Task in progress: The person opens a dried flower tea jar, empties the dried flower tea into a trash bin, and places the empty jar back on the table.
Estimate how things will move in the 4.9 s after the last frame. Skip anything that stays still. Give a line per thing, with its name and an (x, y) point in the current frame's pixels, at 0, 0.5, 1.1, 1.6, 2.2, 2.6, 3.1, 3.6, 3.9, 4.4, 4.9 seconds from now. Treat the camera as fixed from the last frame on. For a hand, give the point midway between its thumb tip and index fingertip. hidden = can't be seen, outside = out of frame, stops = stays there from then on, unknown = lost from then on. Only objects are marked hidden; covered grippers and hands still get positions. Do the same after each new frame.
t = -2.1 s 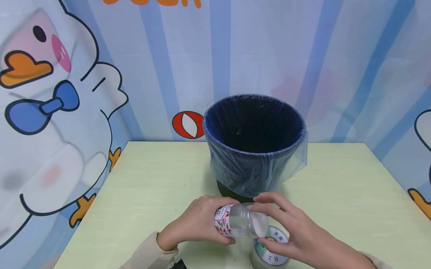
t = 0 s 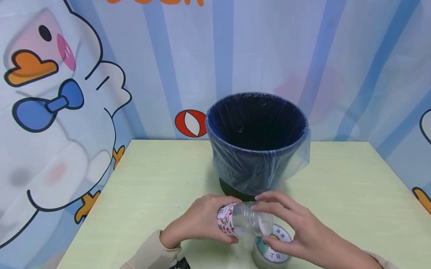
clear plastic jar with floral label: (230, 219) (228, 218) (226, 217) (224, 217) (222, 217) (222, 219) (223, 220) (221, 219) (220, 216) (218, 213) (216, 212)
round translucent white jar lid: (264, 222) (267, 218) (279, 211) (296, 206) (308, 218) (309, 229) (309, 238) stops
right hand: (253, 216) (256, 217) (267, 207) (284, 200) (293, 210) (293, 221) (293, 231) (292, 235) (292, 234) (292, 219) (299, 199)

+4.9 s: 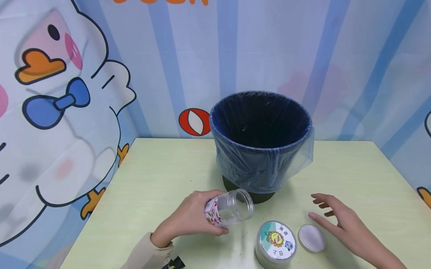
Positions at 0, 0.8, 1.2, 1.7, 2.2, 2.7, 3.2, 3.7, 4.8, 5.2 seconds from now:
clear plastic jar with floral label: (219, 210) (214, 206) (212, 204) (211, 204) (210, 202) (210, 198) (202, 187) (195, 179) (187, 149) (188, 140)
left hand: (228, 209) (223, 204) (221, 202) (220, 202) (219, 201) (219, 197) (212, 187) (207, 178) (199, 151) (200, 142)
right hand: (302, 198) (304, 182) (306, 167) (310, 145) (306, 124) (295, 110) stops

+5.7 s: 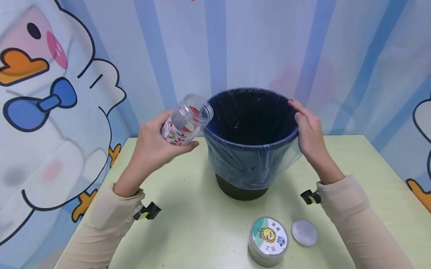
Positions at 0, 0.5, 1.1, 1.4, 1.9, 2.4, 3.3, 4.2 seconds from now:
clear plastic jar with floral label: (180, 127) (183, 116) (189, 107) (191, 104) (195, 103) (199, 99) (203, 100) (206, 101)
left hand: (191, 131) (192, 120) (198, 110) (200, 107) (203, 104) (207, 100) (212, 99) (214, 102)

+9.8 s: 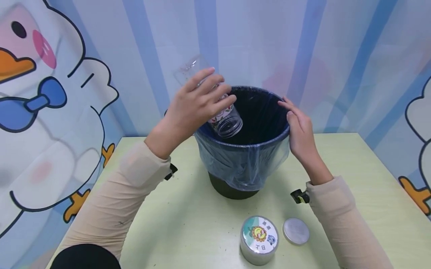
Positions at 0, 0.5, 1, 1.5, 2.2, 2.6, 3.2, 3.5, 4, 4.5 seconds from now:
clear plastic jar with floral label: (210, 98) (206, 96) (202, 96) (199, 98) (194, 102) (188, 102) (179, 106) (174, 116) (171, 125) (165, 137)
left hand: (223, 93) (219, 92) (212, 90) (205, 89) (198, 95) (192, 98) (182, 105) (179, 115) (173, 125) (171, 138)

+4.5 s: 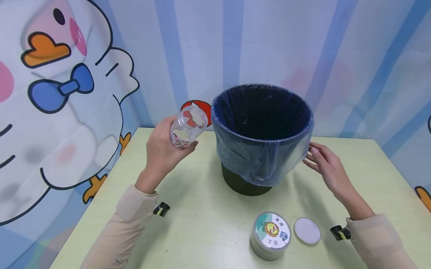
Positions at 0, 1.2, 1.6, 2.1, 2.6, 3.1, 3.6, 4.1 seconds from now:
clear plastic jar with floral label: (185, 129) (191, 175) (194, 184) (197, 190) stops
left hand: (190, 131) (199, 171) (204, 179) (206, 185) (208, 189) (207, 191) (206, 190) (204, 186)
right hand: (302, 145) (293, 167) (290, 177) (283, 188) (278, 194) (276, 196) (277, 198) (279, 199)

